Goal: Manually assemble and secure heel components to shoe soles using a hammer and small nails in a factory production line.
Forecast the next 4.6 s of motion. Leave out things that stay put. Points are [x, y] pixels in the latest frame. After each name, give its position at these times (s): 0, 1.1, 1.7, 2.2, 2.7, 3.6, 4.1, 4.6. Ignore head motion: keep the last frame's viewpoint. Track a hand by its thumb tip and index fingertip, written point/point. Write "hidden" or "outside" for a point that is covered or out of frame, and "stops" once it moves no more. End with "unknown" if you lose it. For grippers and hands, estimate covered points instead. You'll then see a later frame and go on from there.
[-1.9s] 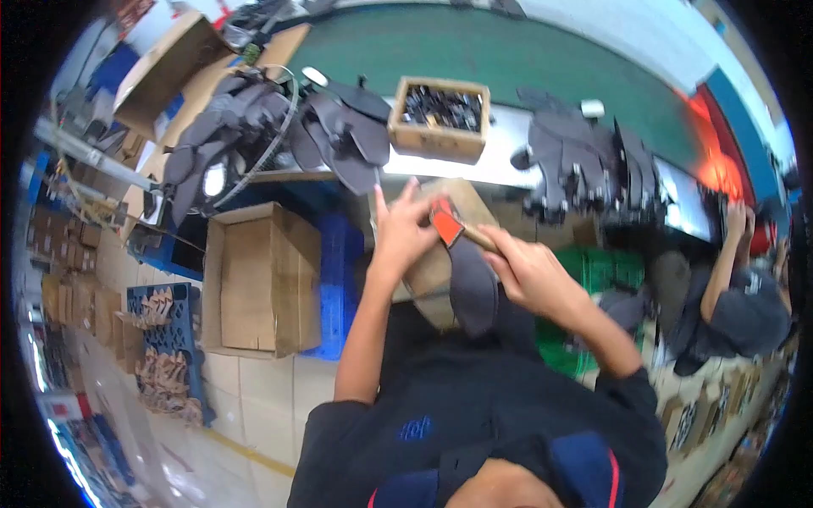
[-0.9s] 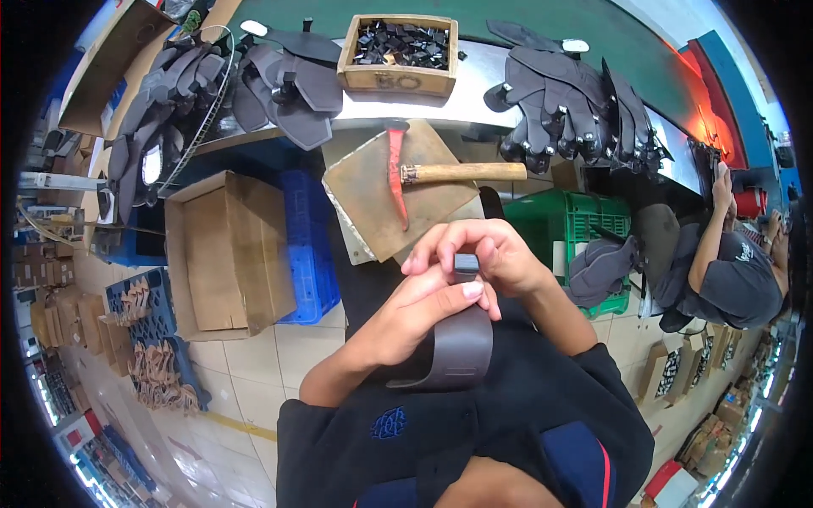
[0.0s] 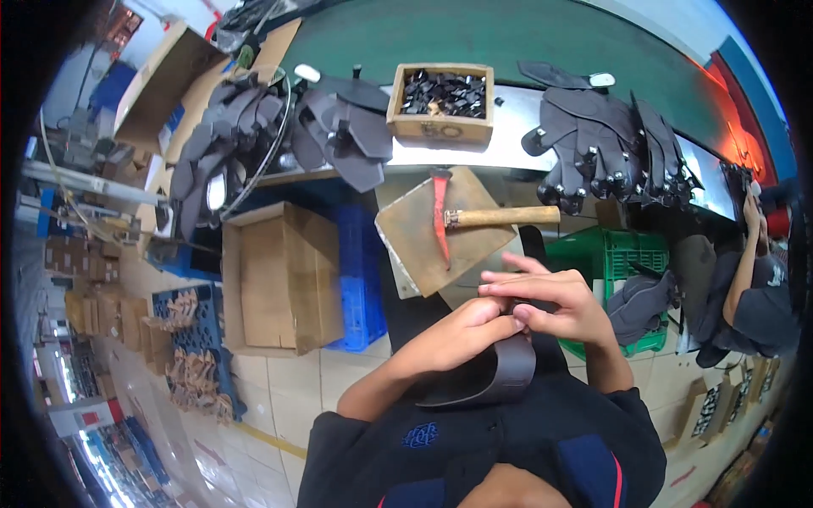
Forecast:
dark gray sole with slim heel: [511, 363] [519, 333] [466, 378] [442, 360] [468, 383] [495, 389] [511, 391] [498, 393]
left hand: [523, 323]/[531, 329] [559, 275]/[566, 263] [460, 341]/[445, 340] [457, 317]/[479, 347] [478, 344]/[510, 361] [485, 353]/[516, 351] [505, 371]/[527, 362] [488, 349]/[513, 361]
right hand: [518, 312]/[496, 291] [574, 270]/[559, 250] [488, 303]/[437, 282] [480, 284]/[443, 297] [505, 301]/[455, 327] [544, 299]/[476, 332] [552, 284]/[490, 335] [519, 337]/[487, 312]

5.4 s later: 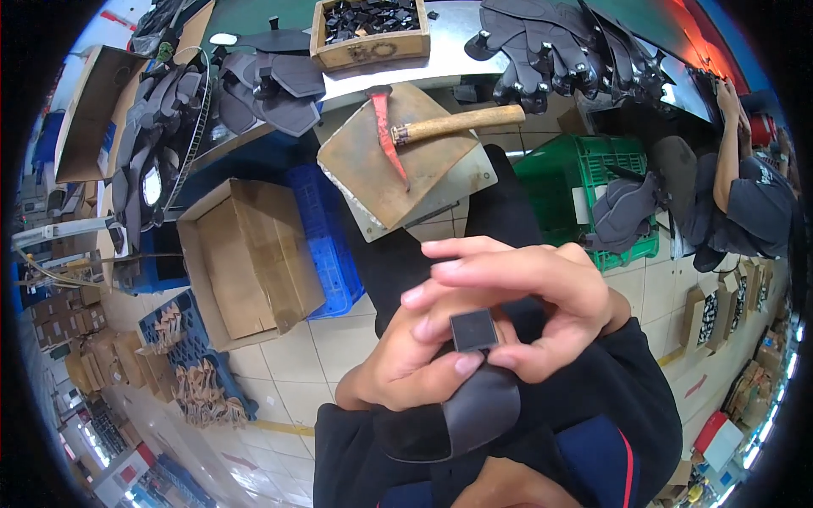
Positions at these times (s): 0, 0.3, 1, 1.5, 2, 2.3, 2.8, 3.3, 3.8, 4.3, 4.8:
red-headed hammer with wooden handle: [427, 128] [427, 128] [427, 128] [427, 128] [423, 128] [506, 127] [578, 194] [600, 126] [564, 106] [527, 107] [494, 93]
dark gray sole with slim heel: [478, 409] [478, 423] [122, 165] hidden hidden hidden hidden hidden hidden hidden hidden
dark gray sole with white-ended block heel: hidden hidden outside outside [397, 200] [412, 183] [405, 172] stops
small black heel tip with pin: hidden hidden hidden hidden hidden hidden hidden [417, 38] [457, 146] [440, 167] [424, 141]
left hand: [464, 364]/[505, 334] [479, 374]/[516, 324] [85, 179]/[92, 175] [324, 20]/outside [390, 156]/[361, 132] [392, 141]/[341, 122] [361, 34]/[350, 35] [412, 41]/[404, 28] [441, 169]/[436, 130] [436, 183]/[419, 156] [412, 140]/[359, 104]
right hand: [488, 345]/[443, 274] [485, 367]/[438, 312] outside outside [433, 141]/[442, 86] [519, 160]/[540, 156] [554, 191]/[547, 193] [551, 130]/[537, 110] [473, 154]/[463, 127] [468, 173]/[453, 158] [438, 146]/[431, 129]

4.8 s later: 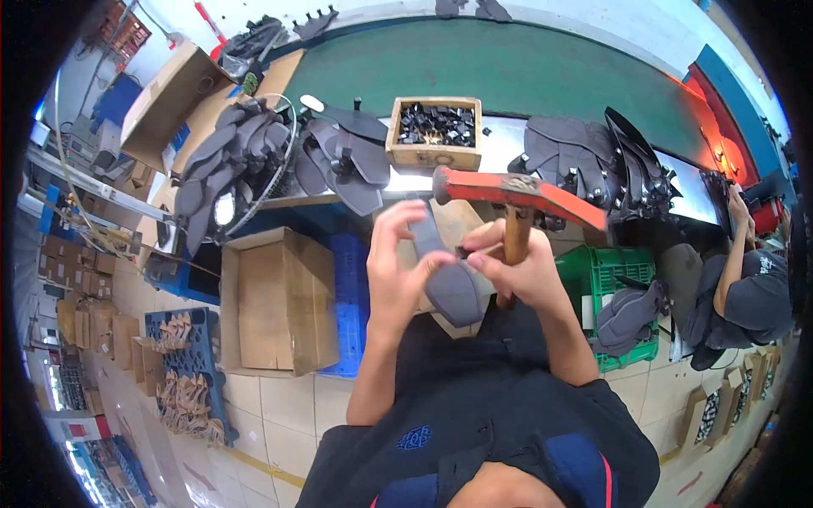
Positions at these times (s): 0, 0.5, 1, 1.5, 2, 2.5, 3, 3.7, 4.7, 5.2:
red-headed hammer with wooden handle: [517, 225] [454, 186] [586, 238] [630, 292] [622, 276] [462, 202] [426, 230] [445, 222] [441, 240] [434, 265]
dark gray sole with white-ended block heel: [443, 273] [453, 282] [212, 160] hidden hidden hidden hidden hidden hidden hidden
dark gray sole with slim heel: [527, 163] [527, 163] [527, 163] [530, 159] [447, 121] [457, 286] [461, 296] [455, 295] [466, 352] [471, 420]
small black heel tip with pin: [462, 253] [426, 209] [550, 242] [595, 289] [583, 273] [439, 212] hidden hidden [457, 305] [499, 373]
left hand: [453, 250]/[421, 214] [434, 230]/[423, 218] [176, 132]/[155, 139] [520, 168]/[507, 158] [394, 61]/[395, 46] [426, 229]/[421, 218] [428, 235]/[424, 216] [418, 236]/[415, 220] [462, 319]/[474, 307] [492, 397]/[508, 387]
right hand: [471, 259]/[469, 244] [439, 214]/[435, 204] [566, 251]/[565, 246] [603, 294]/[600, 291] [593, 277]/[590, 275] [455, 221]/[451, 200] [450, 234]/[430, 219] [461, 258]/[455, 225] [469, 260]/[453, 228] [506, 379]/[484, 363]

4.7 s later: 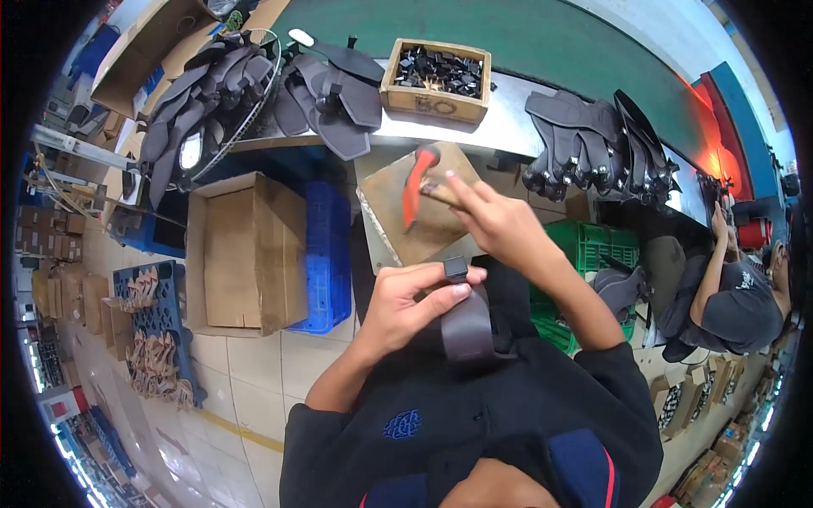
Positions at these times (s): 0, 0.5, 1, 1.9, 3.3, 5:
red-headed hammer with wooden handle: [440, 193] [450, 216] stops
dark gray sole with slim heel: [467, 325] [477, 407] [473, 400] [456, 330] [478, 325] [448, 351]
small black heel tip with pin: [456, 268] [506, 353] [497, 341] [424, 255] [442, 219] hidden
left hand: [461, 285]/[473, 272] [497, 379]/[513, 368] [491, 368]/[503, 355] [422, 275]/[428, 272] [446, 218]/[448, 235] [477, 317]/[499, 337]
right hand: [465, 218]/[453, 181] [514, 360]/[492, 341] [524, 321]/[491, 289] [489, 126]/[488, 94] [608, 263]/[621, 275] [491, 307]/[482, 287]

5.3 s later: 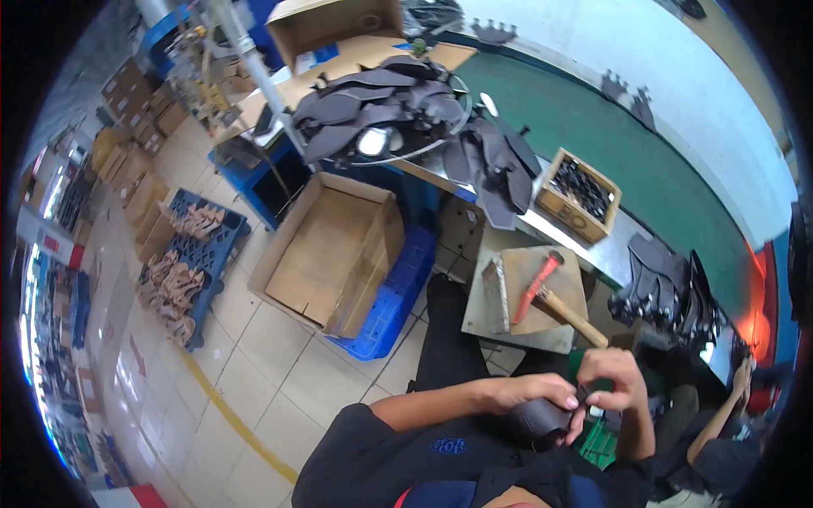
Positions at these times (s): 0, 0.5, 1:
dark gray sole with slim heel: [539, 419] [558, 397] [543, 367]
left hand: [576, 401]/[573, 429] [580, 371]/[572, 387] [572, 327]/[565, 344]
right hand: [584, 401]/[584, 385] [607, 361]/[602, 350] [657, 303]/[653, 306]

